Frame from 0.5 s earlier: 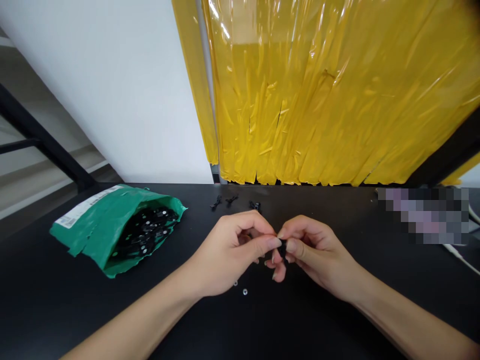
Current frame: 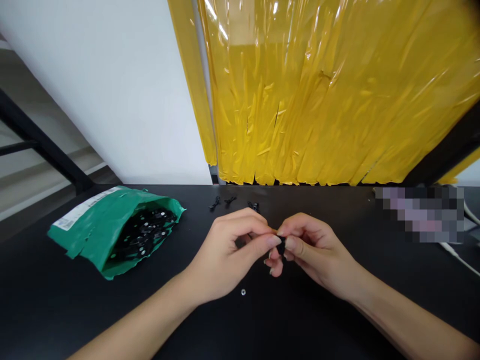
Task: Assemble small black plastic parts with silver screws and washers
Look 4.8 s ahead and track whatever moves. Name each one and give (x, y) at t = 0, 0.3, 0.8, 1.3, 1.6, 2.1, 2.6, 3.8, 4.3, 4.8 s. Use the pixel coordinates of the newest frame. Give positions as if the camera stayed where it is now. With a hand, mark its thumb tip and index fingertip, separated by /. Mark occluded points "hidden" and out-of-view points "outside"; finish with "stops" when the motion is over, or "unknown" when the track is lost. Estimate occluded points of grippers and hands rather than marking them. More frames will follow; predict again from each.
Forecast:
black plastic linkage assembly: (281, 246) (280, 250) (281, 248) (284, 249) (282, 249) (281, 247) (283, 250) (287, 250) (287, 255) (290, 261)
left hand: (281, 238)/(279, 254) (285, 243)/(276, 255) (281, 242)/(275, 253) (290, 250)/(278, 248) (287, 242)/(279, 250) (287, 239)/(275, 246) (285, 237)/(273, 244) (281, 234)/(280, 262) (286, 244)/(281, 262) (304, 266)/(286, 261)
right hand: (284, 243)/(282, 238) (282, 244)/(278, 239) (281, 241)/(273, 237) (285, 241)/(281, 239) (283, 238)/(278, 237) (282, 241)/(276, 236) (284, 247)/(284, 245) (287, 246)/(283, 240) (289, 252)/(283, 245) (292, 259)/(289, 251)

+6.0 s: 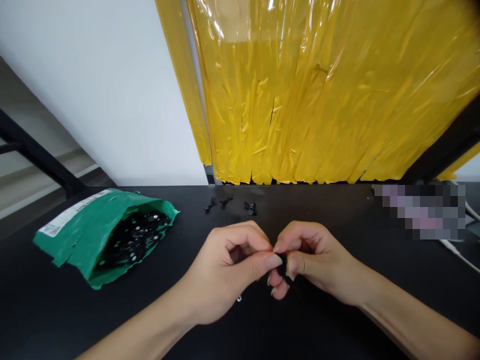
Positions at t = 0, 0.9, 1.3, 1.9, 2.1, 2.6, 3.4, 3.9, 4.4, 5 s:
black plastic linkage assembly: (283, 266) (283, 260) (284, 263) (284, 257) (283, 259) (284, 261) (282, 256) (274, 248) (237, 222) (272, 235)
left hand: (290, 267)/(274, 273) (279, 250)/(277, 275) (292, 268)/(276, 269) (291, 247)/(283, 262) (287, 248)/(279, 272) (285, 251)/(278, 274) (291, 255)/(274, 257) (285, 245)/(276, 243) (242, 213)/(233, 212) (276, 237)/(262, 236)
right hand: (279, 262)/(273, 256) (285, 254)/(279, 246) (279, 260)/(281, 254) (285, 255)/(282, 248) (283, 255)/(280, 250) (285, 253)/(278, 248) (285, 249)/(277, 247) (273, 242)/(264, 220) (279, 214)/(273, 211) (277, 243)/(266, 232)

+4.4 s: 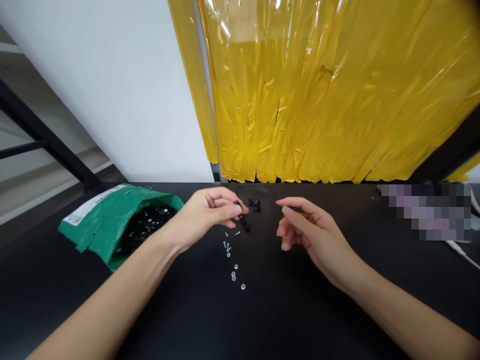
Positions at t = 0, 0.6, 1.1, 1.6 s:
black plastic linkage assembly: (242, 215) (274, 227) stops
left hand: (247, 207)/(238, 206) (279, 229)/(265, 228) (278, 224)/(277, 229) (275, 230)/(279, 219)
right hand: (282, 208)/(276, 206) (279, 235)/(269, 224) (281, 233)/(277, 227) (278, 234)/(280, 235)

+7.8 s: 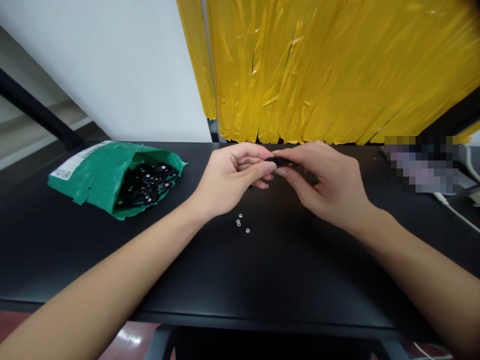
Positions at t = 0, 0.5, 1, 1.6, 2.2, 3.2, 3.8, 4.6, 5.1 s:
black plastic linkage assembly: (279, 162) (285, 179) (286, 173) (285, 178) (287, 173) (283, 177) (287, 172) stops
left hand: (278, 167)/(272, 161) (289, 186)/(273, 180) (288, 177)/(272, 178) (292, 174)/(282, 182) (291, 165)/(282, 184) (290, 172)/(281, 183) (290, 165)/(288, 173) (290, 170)/(285, 177) (285, 168)/(289, 165)
right hand: (282, 173)/(270, 163) (285, 187)/(279, 185) (284, 180)/(275, 173) (283, 176)/(291, 192) (287, 174)/(289, 186) (282, 184)/(280, 192) (288, 178)/(282, 182) (287, 179)/(284, 186) (287, 176)/(286, 184)

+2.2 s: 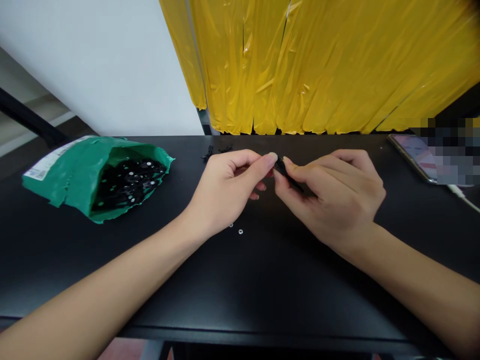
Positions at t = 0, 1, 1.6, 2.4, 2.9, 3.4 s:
left hand: (286, 157)/(276, 180) (285, 165)/(275, 179) (285, 156)/(283, 167) (284, 163)/(280, 171) (279, 161)/(284, 157) (276, 156)/(275, 155)
right hand: (282, 168)/(285, 181) (277, 180)/(274, 188) (283, 172)/(277, 177) (282, 173)/(279, 181) (283, 170)/(281, 179) (279, 171)/(279, 175)

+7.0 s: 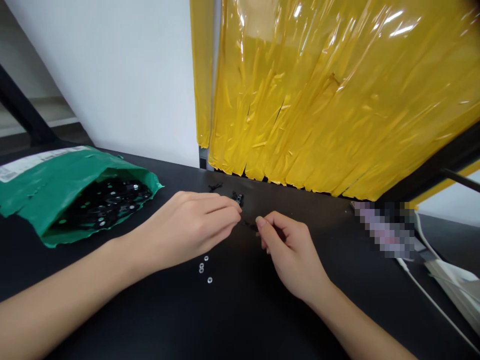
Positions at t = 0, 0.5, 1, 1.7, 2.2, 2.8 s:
small black plastic link: (220, 207) (242, 221) (235, 219) (242, 223) (250, 231) (252, 231)
right hand: (258, 219)/(266, 245) (280, 206)/(284, 227) (292, 234)/(294, 239) (284, 227)/(291, 235) (256, 233)/(255, 232) (256, 234)/(252, 238)

